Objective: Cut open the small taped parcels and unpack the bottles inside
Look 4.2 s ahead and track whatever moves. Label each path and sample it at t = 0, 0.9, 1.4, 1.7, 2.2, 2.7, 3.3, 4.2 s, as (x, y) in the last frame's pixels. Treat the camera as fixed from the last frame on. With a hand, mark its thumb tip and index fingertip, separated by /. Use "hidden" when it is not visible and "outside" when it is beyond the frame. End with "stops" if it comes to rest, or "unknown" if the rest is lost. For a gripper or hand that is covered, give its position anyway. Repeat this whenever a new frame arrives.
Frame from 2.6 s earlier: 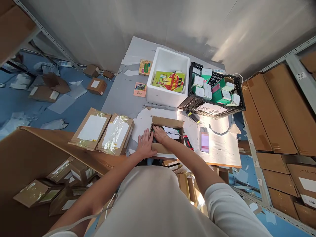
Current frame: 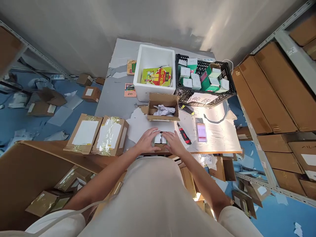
light green bottle: hidden (159, 139) (158, 139) (157, 138) (156, 120) (152, 118) (156, 118) (159, 124)
left hand: (159, 149)/(160, 132) (162, 145)/(160, 132) (162, 146)/(160, 133) (163, 145)/(160, 132) (156, 136)/(147, 120) (138, 128)/(150, 122) (140, 132)/(153, 127) (140, 137)/(153, 134)
right hand: (165, 145)/(160, 135) (161, 141)/(162, 138) (160, 143)/(162, 134) (163, 138)/(165, 132) (165, 105)/(171, 101) (162, 99)/(166, 95) (171, 98)/(171, 93) (167, 118)/(171, 101)

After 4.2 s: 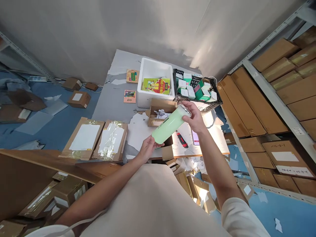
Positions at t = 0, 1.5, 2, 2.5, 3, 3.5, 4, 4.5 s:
green and white product box: (167, 147) (164, 144) (166, 143) (167, 143) (166, 141) (165, 142) (166, 139) (215, 60)
light green bottle: (171, 124) (164, 142) (166, 142) hidden hidden hidden hidden hidden
left hand: (152, 137)/(160, 135) (165, 148)/(163, 135) (165, 150)/(155, 131) (161, 149)/(163, 140) (163, 148)/(162, 135) (156, 144)/(162, 134) (154, 128)/(158, 120) (152, 123)/(156, 121)
right hand: (184, 117)/(182, 105) (160, 147)/(164, 139) (168, 149)/(173, 136) (171, 152)/(171, 140) (168, 139)/(164, 135) (166, 150)/(166, 140) (168, 147)/(170, 138) (215, 66)/(225, 61)

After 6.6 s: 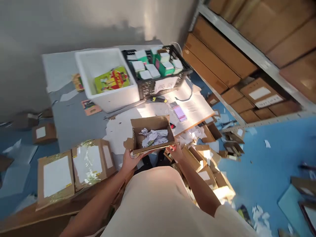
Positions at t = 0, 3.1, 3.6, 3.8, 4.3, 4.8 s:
small taped parcel with white labels: (92, 163) (98, 154) (141, 128) (142, 130) (140, 128) (141, 131)
left hand: (142, 152)/(136, 146) (99, 166)/(91, 168) (134, 137)/(124, 132) (136, 142)/(123, 135) (130, 140)/(126, 137) (128, 141)/(127, 139)
right hand: (167, 147)/(170, 139) (105, 139)/(103, 133) (154, 131)/(155, 120) (157, 134)/(158, 121) (156, 129)/(153, 121) (155, 128)/(154, 125)

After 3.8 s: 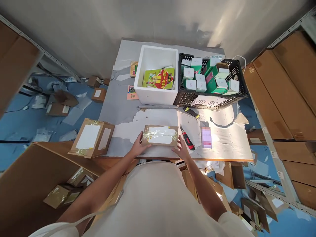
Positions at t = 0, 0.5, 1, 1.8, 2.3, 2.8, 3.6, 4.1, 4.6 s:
left hand: (150, 145)/(143, 131) (147, 141)/(145, 135) (144, 140)/(145, 137) (144, 142)/(145, 138) (144, 142)/(143, 136) (146, 150)/(144, 140) (142, 137)/(143, 136) (145, 145)/(144, 138) (147, 141)/(145, 136)
right hand: (172, 149)/(179, 135) (174, 143)/(175, 133) (173, 142)/(174, 136) (173, 145)/(174, 136) (172, 145)/(174, 137) (173, 150)/(173, 140) (178, 140)/(175, 138) (173, 147)/(172, 142) (176, 134)/(174, 137)

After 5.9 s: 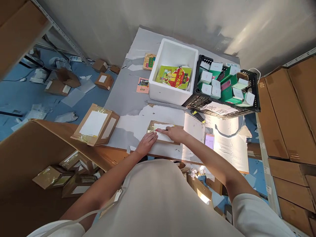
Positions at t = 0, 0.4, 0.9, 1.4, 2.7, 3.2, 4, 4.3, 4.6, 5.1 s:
small taped parcel with white labels: (164, 132) (166, 133) (166, 133) (170, 134) (167, 124) (164, 128) stops
red and black utility knife: (163, 132) (170, 136) (191, 140) (194, 143) (188, 145) (181, 137) (185, 132) (181, 141) (181, 139) (181, 138)
left hand: (154, 141)/(159, 137) (153, 141)/(159, 137) (154, 140)/(159, 137) (166, 146)/(168, 126) (170, 133)/(161, 117) (157, 130)/(154, 119) (148, 128)/(142, 121) (159, 140)/(160, 119) stops
right hand: (169, 133)/(156, 130) (174, 139)/(164, 133) (200, 143)/(186, 137) (194, 151)/(194, 139) (185, 149)/(190, 143) (178, 138)/(178, 138) (183, 133)/(184, 131) (181, 145)/(186, 135) (179, 144)/(185, 134) (180, 142)/(183, 133)

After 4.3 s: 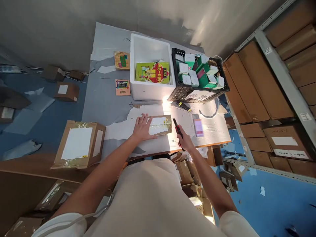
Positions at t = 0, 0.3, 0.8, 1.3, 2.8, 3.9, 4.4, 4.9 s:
small taped parcel with white labels: (157, 125) (156, 126) (157, 126) (156, 124) (154, 126) (160, 127) (163, 131) (162, 131)
red and black utility knife: (178, 132) (178, 130) (177, 130) (176, 130) (176, 128) (179, 131) (179, 124) (162, 133)
left hand: (157, 137)/(152, 117) (157, 138)/(151, 118) (158, 135)/(152, 118) (159, 135)/(152, 118) (146, 140)/(138, 132) (152, 140)/(148, 140) (157, 137)/(149, 132) (159, 143)/(159, 137)
right hand: (178, 135)/(180, 125) (177, 134)/(179, 124) (177, 133)/(176, 124) (177, 133)/(174, 123) (173, 134)/(174, 130) (177, 136)/(177, 134) (177, 126)/(178, 127) (168, 133)/(157, 133)

